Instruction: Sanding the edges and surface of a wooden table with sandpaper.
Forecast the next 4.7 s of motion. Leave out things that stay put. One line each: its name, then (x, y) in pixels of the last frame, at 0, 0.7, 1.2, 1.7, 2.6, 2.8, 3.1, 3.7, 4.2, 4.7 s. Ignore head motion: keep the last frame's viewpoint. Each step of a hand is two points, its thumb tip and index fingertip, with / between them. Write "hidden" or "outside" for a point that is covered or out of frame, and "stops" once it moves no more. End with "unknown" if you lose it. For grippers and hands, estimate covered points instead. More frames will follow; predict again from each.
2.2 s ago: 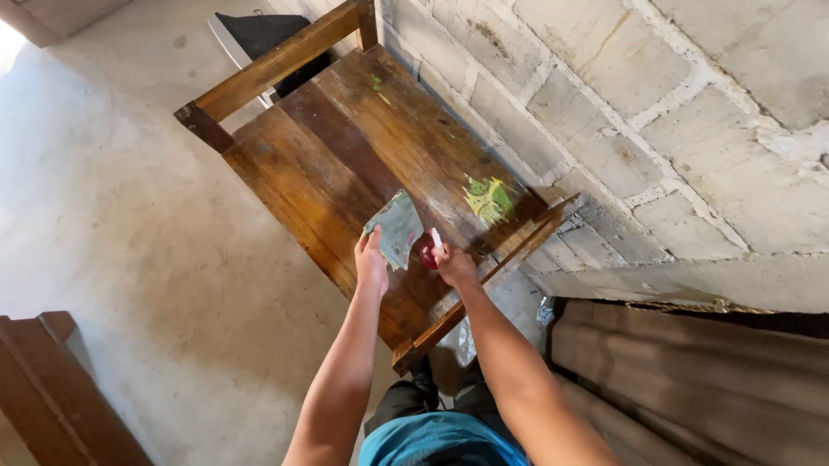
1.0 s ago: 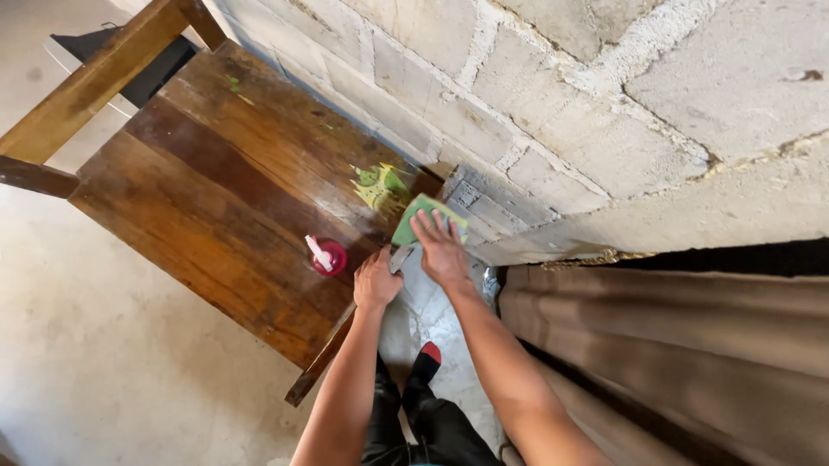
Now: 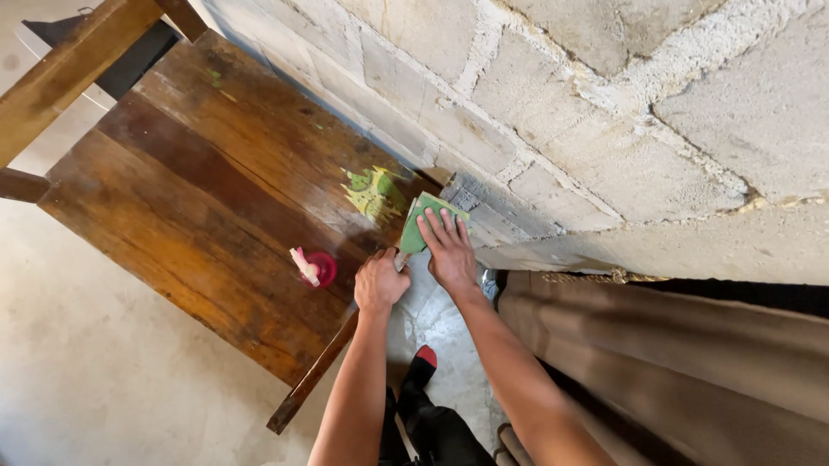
folded green sandpaper: (430, 223) (436, 201) (438, 209) (428, 220) (386, 289) (375, 307) (402, 255) (395, 266) (390, 268) (388, 281)
left hand: (405, 269)/(394, 254) (403, 266)/(392, 251) (403, 269)/(393, 254) (405, 271)/(398, 254) (355, 343)/(346, 326) stops
right hand: (442, 249)/(420, 217) (445, 228)/(435, 191) (443, 239)/(426, 200) (428, 254)/(421, 210) (390, 315)/(375, 279) (380, 341)/(361, 301) (408, 284)/(399, 247) (399, 293)/(386, 259) (398, 301)/(380, 265) (398, 314)/(377, 278)

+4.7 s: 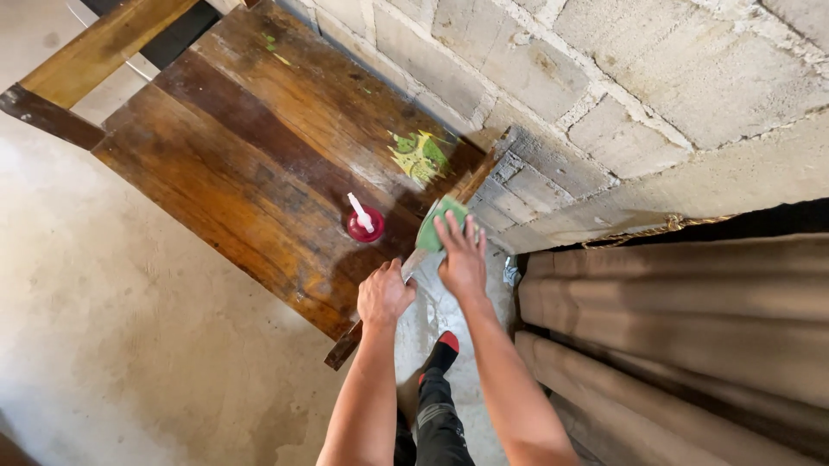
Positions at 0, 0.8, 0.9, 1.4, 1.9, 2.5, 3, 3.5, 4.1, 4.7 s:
folded green sandpaper: (444, 224) (443, 222) (434, 235) (450, 205) (441, 233) (466, 199) (449, 215) (453, 212) (458, 192) (472, 173)
left hand: (411, 280)/(399, 265) (413, 280)/(400, 268) (413, 280)/(401, 269) (419, 273)/(401, 268) (413, 262)/(408, 264) (411, 262)/(406, 263) (408, 262)/(405, 261) (411, 264)/(405, 272) (415, 239)/(412, 258) (416, 232)/(409, 253)
right hand: (452, 259)/(434, 219) (440, 249)/(423, 217) (436, 262)/(414, 232) (437, 233)/(439, 203) (446, 232)/(454, 225) (457, 202)/(481, 198) (448, 212)/(479, 209) (447, 210)/(475, 203) (454, 189)/(479, 184) (470, 174)/(496, 165)

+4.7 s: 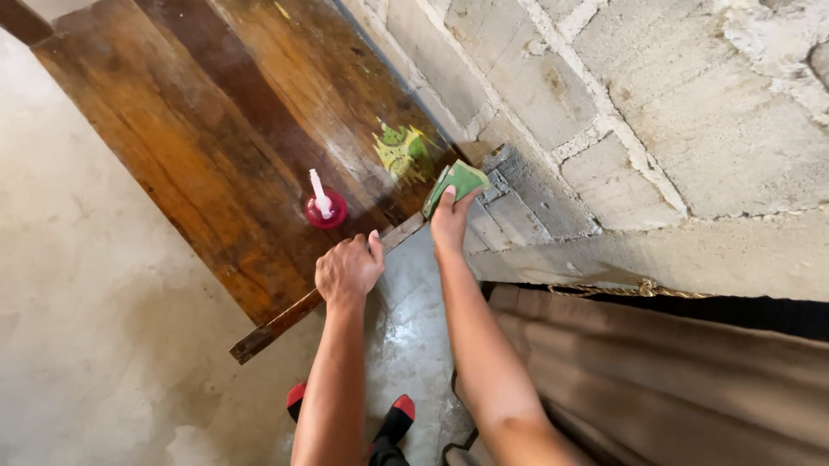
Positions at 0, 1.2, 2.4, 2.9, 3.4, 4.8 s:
folded green sandpaper: (455, 186) (484, 160) (442, 190) (438, 189) (459, 175) (431, 200)
right hand: (452, 188)/(481, 185) (476, 165)/(501, 148) (438, 203)/(438, 182) (411, 211)/(440, 178) (452, 183)/(457, 188) (425, 199)/(434, 191)

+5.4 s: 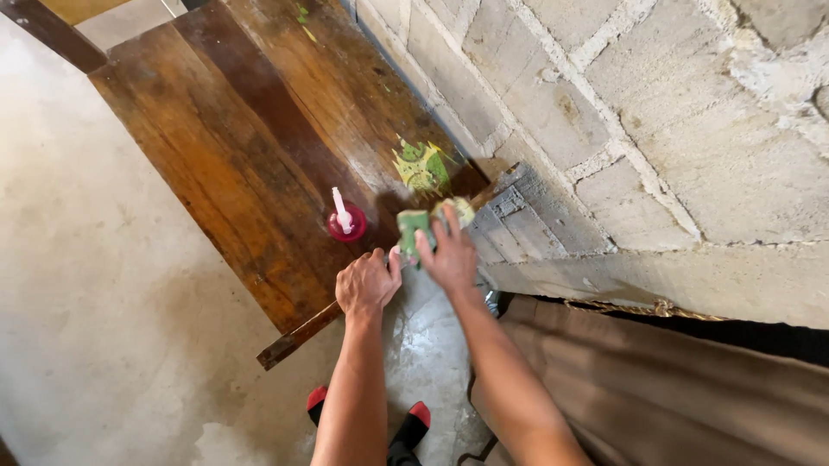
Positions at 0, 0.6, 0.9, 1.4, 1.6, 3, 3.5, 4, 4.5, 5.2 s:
folded green sandpaper: (433, 225) (443, 220) (424, 236) (443, 212) (403, 244) (411, 241) (440, 222) (455, 210) (429, 233) (425, 266)
left hand: (394, 251)/(381, 265) (396, 247)/(381, 264) (394, 248)/(382, 263) (394, 247)/(383, 264) (388, 246)/(384, 251) (383, 252)/(374, 261) (382, 256)/(376, 254) (381, 257)/(377, 246) (383, 258)/(379, 247) (378, 255)/(374, 234)
right hand: (420, 235)/(432, 220) (418, 236)/(427, 226) (406, 243)/(417, 242) (434, 198)/(455, 217) (394, 236)/(420, 249) (434, 248)/(428, 250) (451, 229)/(454, 224) (461, 238)/(464, 212) (445, 268)/(419, 233) (456, 279)/(442, 260)

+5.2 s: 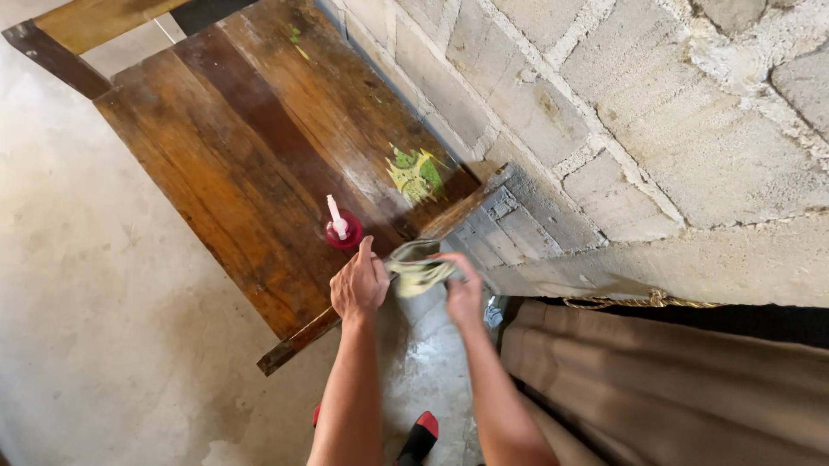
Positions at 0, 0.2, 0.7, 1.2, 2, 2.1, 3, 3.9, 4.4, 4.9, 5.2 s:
folded green sandpaper: (420, 267) (462, 230) (464, 226) (432, 233) (466, 198) (476, 192) (396, 267) (334, 332) (353, 306) (370, 294) (394, 272)
left hand: (373, 257)/(369, 237) (373, 256)/(368, 237) (377, 261)/(369, 238) (378, 261)/(370, 241) (378, 258)/(374, 254) (378, 259)/(375, 255) (366, 282)/(373, 255) (289, 323)/(303, 304) (302, 325)/(311, 311) (310, 325)/(311, 310) (312, 326)/(313, 310)
right hand: (451, 279)/(436, 260) (473, 221)/(466, 220) (463, 219)/(449, 218) (439, 229)/(455, 224) (472, 194)/(483, 192) (478, 191)/(489, 190) (375, 278)/(414, 257) (324, 363)/(324, 325) (347, 332)/(352, 296) (358, 316)/(366, 282) (381, 286)/(394, 256)

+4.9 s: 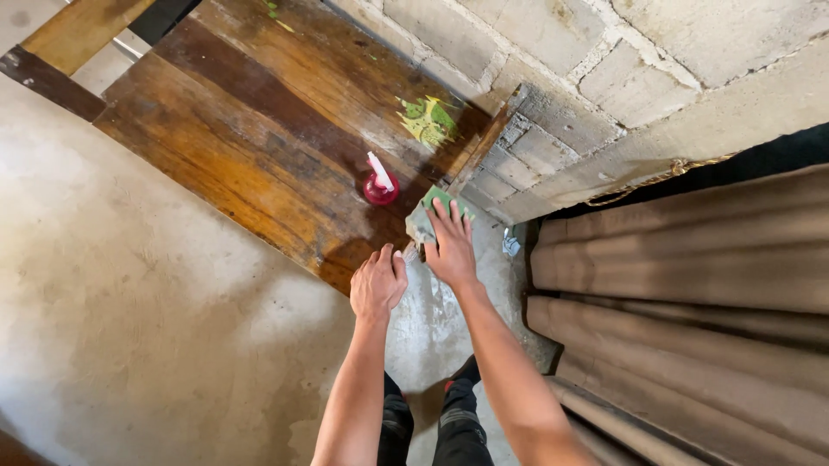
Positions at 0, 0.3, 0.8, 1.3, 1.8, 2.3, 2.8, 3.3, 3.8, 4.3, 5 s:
folded green sandpaper: (437, 217) (450, 195) (446, 197) (435, 212) (423, 230) (423, 216) (440, 207) (431, 231) (426, 230) (411, 250) (383, 289)
left hand: (397, 254)/(388, 246) (397, 255)/(390, 245) (398, 254)/(390, 247) (397, 255)/(390, 244) (397, 254)/(388, 238) (394, 251)/(390, 236) (395, 250)/(390, 238) (396, 250)/(391, 238) (398, 251)/(387, 233) (386, 260)/(391, 244) (366, 289)/(375, 272)
right hand: (431, 240)/(430, 208) (442, 211)/(447, 181) (441, 215)/(445, 186) (431, 233)/(433, 201) (418, 256)/(418, 224) (414, 240)/(415, 208) (433, 225)/(442, 191) (437, 253)/(434, 214) (420, 253)/(417, 219) (391, 279)/(389, 248) (378, 299)/(395, 264)

